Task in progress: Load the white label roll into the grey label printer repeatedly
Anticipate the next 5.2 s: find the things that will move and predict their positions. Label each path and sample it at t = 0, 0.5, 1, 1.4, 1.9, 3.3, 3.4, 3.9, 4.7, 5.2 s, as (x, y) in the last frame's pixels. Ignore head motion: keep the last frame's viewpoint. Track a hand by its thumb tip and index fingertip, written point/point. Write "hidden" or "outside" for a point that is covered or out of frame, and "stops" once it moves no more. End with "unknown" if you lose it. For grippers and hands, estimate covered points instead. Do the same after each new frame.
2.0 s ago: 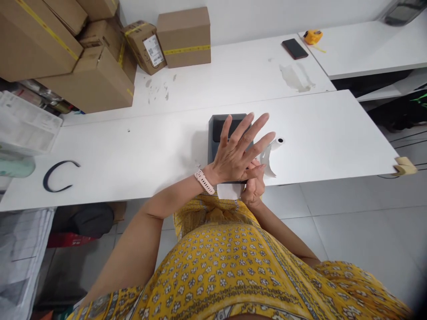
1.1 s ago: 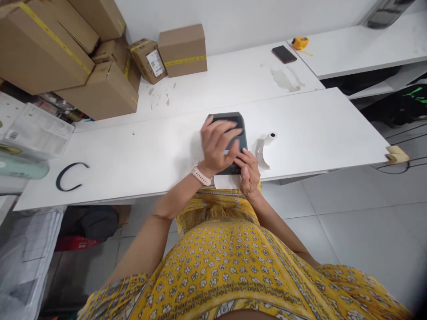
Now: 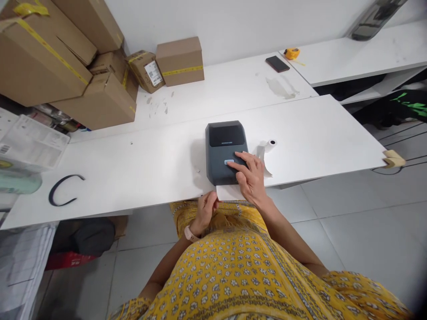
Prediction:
grey label printer: (226, 153) (226, 153) (228, 154) (230, 152) (226, 137) stops
large white label roll: hidden hidden hidden hidden (225, 148) (268, 135) (275, 134) (254, 129) (251, 133) (251, 133)
left hand: (216, 191)/(220, 204) (201, 183)/(203, 174) (212, 181)/(205, 165) (206, 174)/(204, 156) (206, 158)/(203, 151) (210, 155)/(209, 146) stops
right hand: (237, 171)/(227, 164) (239, 171)/(231, 161) (252, 176)/(252, 157) (252, 172)/(255, 147) (247, 77)/(254, 50) (268, 148)/(253, 99) (274, 146)/(263, 105) (256, 136)/(251, 117) (269, 154)/(261, 142) (272, 155)/(271, 148)

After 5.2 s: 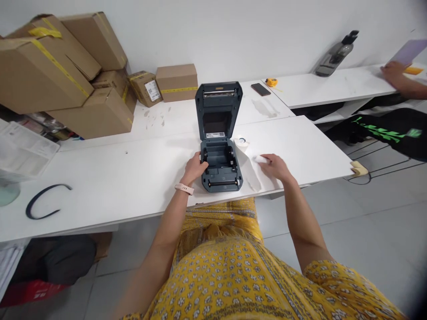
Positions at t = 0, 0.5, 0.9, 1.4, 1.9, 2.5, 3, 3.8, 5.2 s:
grey label printer: (220, 146) (220, 145) (220, 144) (220, 144) (219, 144) (219, 145) (219, 145) (221, 163) (222, 160)
small white label roll: (260, 159) (403, 198) (213, 165) (218, 168) (219, 166) stops
left hand: (204, 164)/(203, 154) (204, 163)/(204, 154) (205, 163)/(204, 154) (209, 162)/(203, 154) (210, 160)/(202, 152) (226, 182)/(227, 185) (225, 187)/(227, 188) (211, 198)/(212, 189) (214, 180)/(202, 168)
right hand: (261, 165)/(259, 159) (371, 183)/(322, 163) (215, 162)/(211, 160) (217, 163)/(216, 162) (218, 165)/(216, 163) (219, 163)/(213, 162) (243, 85)/(236, 72) (238, 176)/(230, 167) (236, 176)/(239, 160)

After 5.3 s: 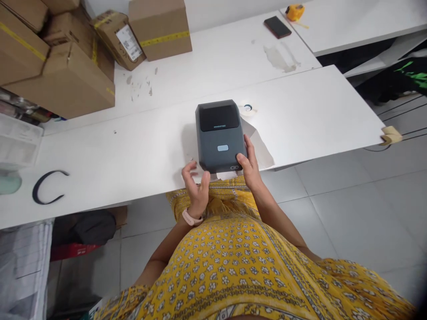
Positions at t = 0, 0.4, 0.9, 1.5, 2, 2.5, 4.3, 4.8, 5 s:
grey label printer: (221, 138) (220, 138) (220, 138) (221, 136) (219, 122) (219, 118) stops
small white label roll: (218, 140) (218, 140) (218, 140) (218, 140) (218, 140) (218, 140) (261, 125) hidden hidden
left hand: (207, 170)/(197, 161) (227, 172)/(227, 184) (222, 177)/(226, 188) (197, 168)/(196, 154) (198, 137)/(194, 126) (209, 138)/(201, 128) (202, 142)/(204, 129) stops
right hand: (238, 154)/(244, 133) (237, 155)/(242, 134) (232, 158)/(224, 148) (243, 161)/(248, 134) (243, 74)/(275, 6) (220, 108)/(207, 103) (261, 134)/(254, 120) (246, 123)/(244, 102) (250, 115)/(249, 101)

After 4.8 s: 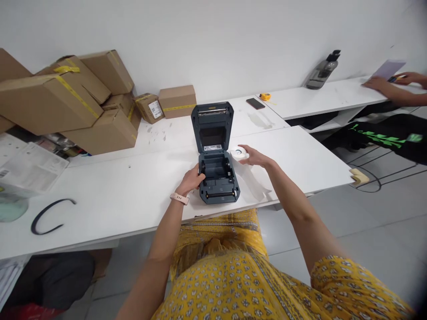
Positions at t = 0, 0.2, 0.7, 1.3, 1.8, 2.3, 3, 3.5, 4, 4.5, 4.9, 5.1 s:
grey label printer: (216, 160) (216, 159) (217, 153) (217, 153) (215, 157) (216, 170) (217, 176) (216, 170) (216, 175) stops
large white label roll: (239, 155) (240, 152) (213, 169) stops
left hand: (203, 176)/(206, 166) (203, 176)/(206, 167) (203, 176)/(205, 167) (202, 176)/(205, 166) (203, 176)/(205, 165) (183, 174)/(181, 170) (233, 177)/(233, 157) unknown
right hand: (238, 163)/(236, 148) (241, 157)/(240, 147) (217, 178)/(209, 163) (210, 176)/(205, 163) (218, 98)/(210, 101) (235, 175)/(220, 166) (203, 169)/(198, 159) (205, 164)/(209, 154) (207, 163)/(202, 155) (230, 178)/(227, 166) (231, 179)/(226, 173) (225, 185)/(219, 182)

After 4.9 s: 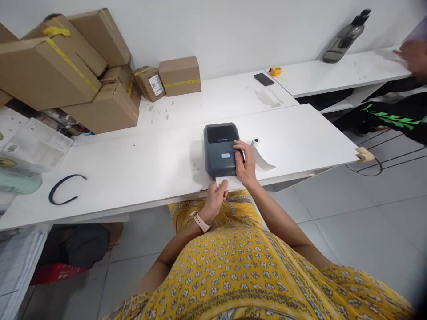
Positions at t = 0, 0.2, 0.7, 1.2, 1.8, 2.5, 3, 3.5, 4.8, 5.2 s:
grey label printer: (223, 150) (223, 149) (223, 147) (224, 148) (225, 144) (221, 134) (222, 132) (220, 130) (221, 135) (221, 136)
large white label roll: (221, 145) (221, 145) (221, 145) (221, 145) (221, 145) (221, 145) (221, 144) (221, 142) (247, 120) (245, 126)
left hand: (229, 177)/(225, 192) (227, 182)/(226, 197) (203, 167)/(209, 172) (203, 176)/(203, 170) (204, 163)/(202, 151) (208, 150)/(205, 147) (209, 152)/(206, 144) stops
right hand: (238, 152)/(233, 147) (232, 158)/(225, 155) (231, 156)/(223, 157) (250, 160)/(249, 144) (245, 157)/(246, 140) (236, 72)/(237, 67) (220, 152)/(214, 138) (226, 151)/(213, 138) (248, 124)/(248, 113) (245, 133)/(245, 121)

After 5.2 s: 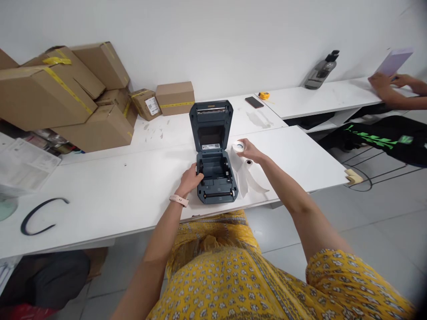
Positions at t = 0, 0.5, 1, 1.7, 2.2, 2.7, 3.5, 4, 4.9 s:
grey label printer: (214, 158) (214, 157) (215, 158) (215, 156) (215, 155) (214, 157) (214, 157) (214, 157) (215, 173)
small white label roll: (248, 164) (248, 164) (266, 158) (217, 174) hidden hidden (215, 175) (214, 175) hidden
left hand: (200, 174)/(200, 165) (200, 175)/(199, 165) (200, 175)/(199, 165) (205, 174)/(201, 167) (205, 174)/(201, 164) (213, 182)/(212, 179) (217, 193)/(219, 194) (219, 206)/(224, 209) (219, 211)/(223, 210)
right hand: (237, 155)/(237, 143) (254, 163)/(251, 155) (273, 161)/(259, 151) (213, 176)/(212, 176) unknown

